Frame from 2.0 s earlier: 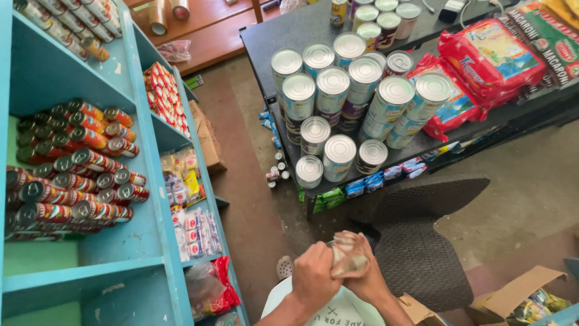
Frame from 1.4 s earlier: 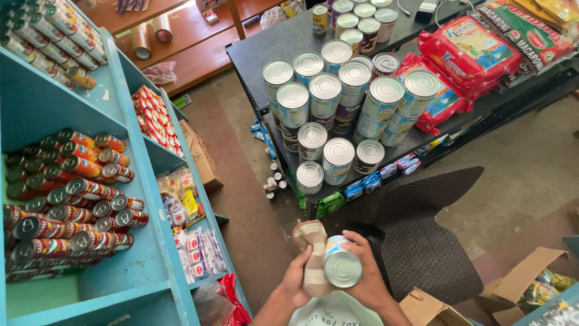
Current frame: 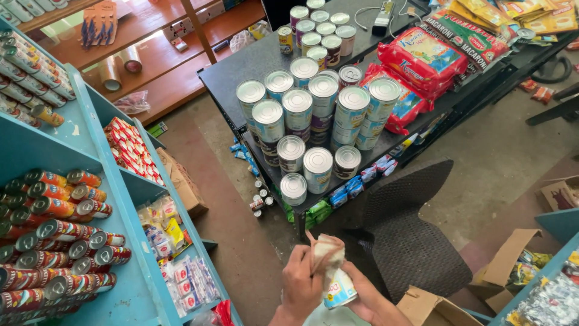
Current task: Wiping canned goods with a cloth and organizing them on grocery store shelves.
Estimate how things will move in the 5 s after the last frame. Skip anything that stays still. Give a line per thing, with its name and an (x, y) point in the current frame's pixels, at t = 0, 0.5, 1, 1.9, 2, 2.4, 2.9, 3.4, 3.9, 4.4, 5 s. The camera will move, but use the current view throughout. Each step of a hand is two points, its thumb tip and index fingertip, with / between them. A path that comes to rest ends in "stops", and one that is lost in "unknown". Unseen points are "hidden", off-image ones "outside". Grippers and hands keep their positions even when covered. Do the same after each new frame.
beige and brown striped cloth: (327, 254) (327, 253) (340, 273) (335, 278) (333, 274) (321, 265) (337, 276) (337, 277) (331, 275) (310, 261) (328, 278)
blue and white Doreen milk can: (338, 288) (340, 283) (343, 281) (350, 279) (349, 282) (341, 293) (354, 287) (354, 290) (351, 280) (340, 288) (349, 278)
left hand: (318, 269)/(323, 253) (322, 268)/(325, 249) (335, 293)/(337, 277) (337, 289)/(337, 280) (336, 276)/(330, 272) (320, 261)/(325, 253) (346, 281)/(339, 277) (341, 285)/(335, 280) (344, 290)/(326, 287) (323, 268)/(305, 267) (340, 293)/(324, 284)
right hand: (342, 265)/(328, 265) (347, 262)/(331, 264) (344, 252)/(327, 251) (348, 258)/(324, 256) (347, 258)/(327, 254) (347, 268)/(327, 273) (350, 259)/(328, 257) (345, 259)/(326, 259) (347, 251)/(325, 257) (346, 266)/(328, 270) (347, 259)/(331, 260)

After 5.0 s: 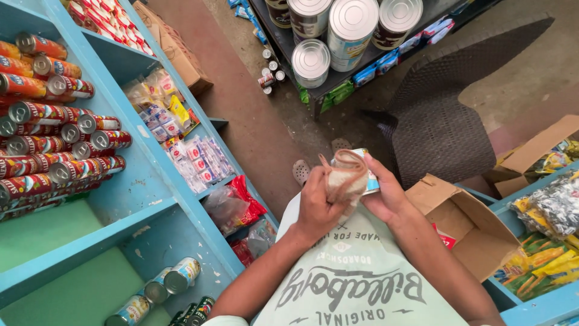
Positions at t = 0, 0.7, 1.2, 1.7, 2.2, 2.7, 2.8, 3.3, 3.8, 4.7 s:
beige and brown striped cloth: (346, 178) (343, 165) (352, 173) (341, 164) (347, 172) (336, 166) (344, 177) (338, 162) (335, 168) (328, 162)
blue and white Doreen milk can: (366, 175) (362, 191) (370, 195) (364, 190) (368, 188) (363, 177) (366, 166) (366, 172) (365, 170) (364, 175)
left hand: (360, 195)/(341, 183) (352, 178)/(332, 172) (356, 184)/(342, 179) (347, 174)/(332, 173) (354, 184)/(337, 181) (346, 182)/(327, 171) (360, 192)/(339, 179) (356, 178)/(332, 157) (347, 174)/(334, 168) (337, 163)/(331, 149)
right hand: (367, 155)/(348, 155) (375, 166)/(350, 163) (380, 167)/(356, 167) (374, 161)/(351, 163) (374, 154)/(350, 158) (370, 154)/(348, 156) (371, 144)/(347, 146) (376, 149)/(354, 151) (374, 153)/(354, 149) (374, 158)/(351, 149)

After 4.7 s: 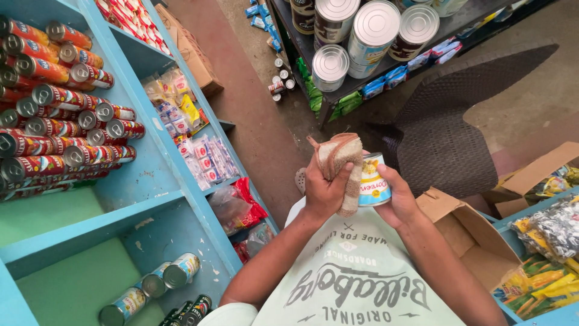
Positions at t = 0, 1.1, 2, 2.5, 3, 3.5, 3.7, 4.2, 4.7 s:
beige and brown striped cloth: (342, 163) (346, 161) (348, 170) (362, 185) (332, 188) (339, 183) (346, 180) (340, 161) (338, 165)
blue and white Doreen milk can: (373, 181) (375, 172) (370, 181) (356, 185) (341, 189) (326, 193) (327, 180) (322, 179) (323, 186)
left hand: (351, 164)/(345, 152) (360, 170)/(347, 153) (359, 171)/(350, 152) (322, 162)/(319, 140) (321, 174)/(326, 153) (319, 173)/(341, 154) (325, 182)/(331, 155) (321, 171)/(322, 151) (316, 168)/(331, 152)
right hand: (383, 164)/(361, 155) (378, 161)/(369, 140) (390, 162)/(365, 153) (390, 168)/(358, 161) (348, 171)/(354, 141) (335, 197)/(344, 156) (344, 182)/(354, 146) (331, 189)/(327, 160) (332, 198)/(320, 182)

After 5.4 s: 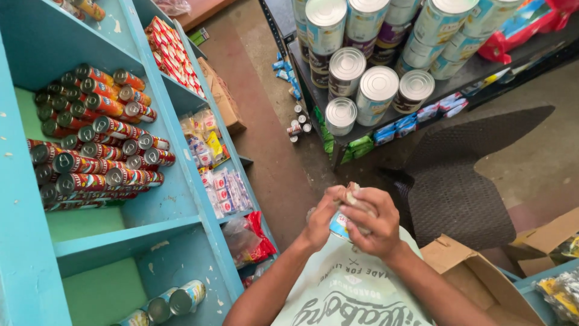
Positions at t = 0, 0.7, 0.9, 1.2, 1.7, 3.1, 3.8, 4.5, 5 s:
beige and brown striped cloth: (355, 201) (411, 200) (405, 202) (366, 206) (370, 207) (331, 197) (358, 203) (366, 217) (351, 201)
blue and white Doreen milk can: (342, 224) (331, 209) (335, 215) (342, 224) (354, 231) (322, 215) (328, 215) (342, 219) (374, 186)
left hand: (338, 201)/(351, 202) (309, 195)/(332, 189) (313, 208)/(331, 187) (335, 216)/(344, 201) (360, 246)/(356, 224) (319, 194)/(326, 193) (322, 200)/(330, 195) (344, 215)/(350, 194) (350, 205)/(353, 193)
right hand: (348, 222)/(341, 209) (438, 188)/(428, 165) (426, 199)/(425, 174) (355, 215)/(366, 184) (375, 189)/(364, 174) (342, 230)/(329, 195) (356, 216)/(364, 204) (380, 233)/(353, 209) (358, 220)/(362, 181)

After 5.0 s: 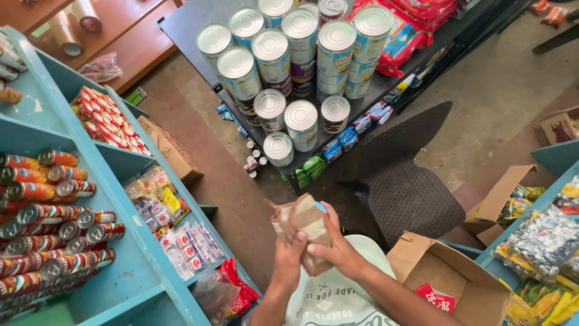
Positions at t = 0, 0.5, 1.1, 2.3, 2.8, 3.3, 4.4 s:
beige and brown striped cloth: (304, 230) (301, 245) (317, 242) (330, 213) (326, 212) (252, 230) hidden
blue and white Doreen milk can: (321, 210) (323, 247) hidden hidden hidden hidden hidden
left hand: (303, 236)/(306, 221) (296, 240)/(305, 229) (324, 254)/(310, 220) (327, 229)/(318, 214) (320, 224)/(308, 214) (269, 239)/(239, 231) unknown
right hand: (311, 250)/(311, 207) (323, 262)/(305, 224) (313, 256)/(309, 212) (325, 233)/(315, 198) (312, 259)/(293, 249) (275, 209)/(259, 205) unknown

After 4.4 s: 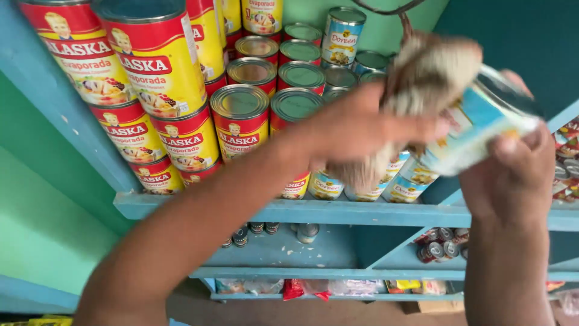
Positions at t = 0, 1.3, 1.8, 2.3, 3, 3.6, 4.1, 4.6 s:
beige and brown striped cloth: (416, 95) outside (351, 20) (356, 8) (406, 7) (532, 121) (328, 295) outside
blue and white Doreen milk can: (475, 122) outside (360, 21) (352, 17) (363, 21) (372, 24) hidden hidden
left hand: (436, 135)/(442, 111) (334, 2)/outside (330, 18)/(327, 18) (334, 8)/outside outside (524, 152)/(528, 76) (322, 292)/(330, 288) outside
right hand: (493, 144)/(490, 77) (350, 16)/outside (341, 39)/(336, 19) (345, 46)/(341, 25) (367, 55)/(373, 43) (349, 282)/(351, 260) outside outside

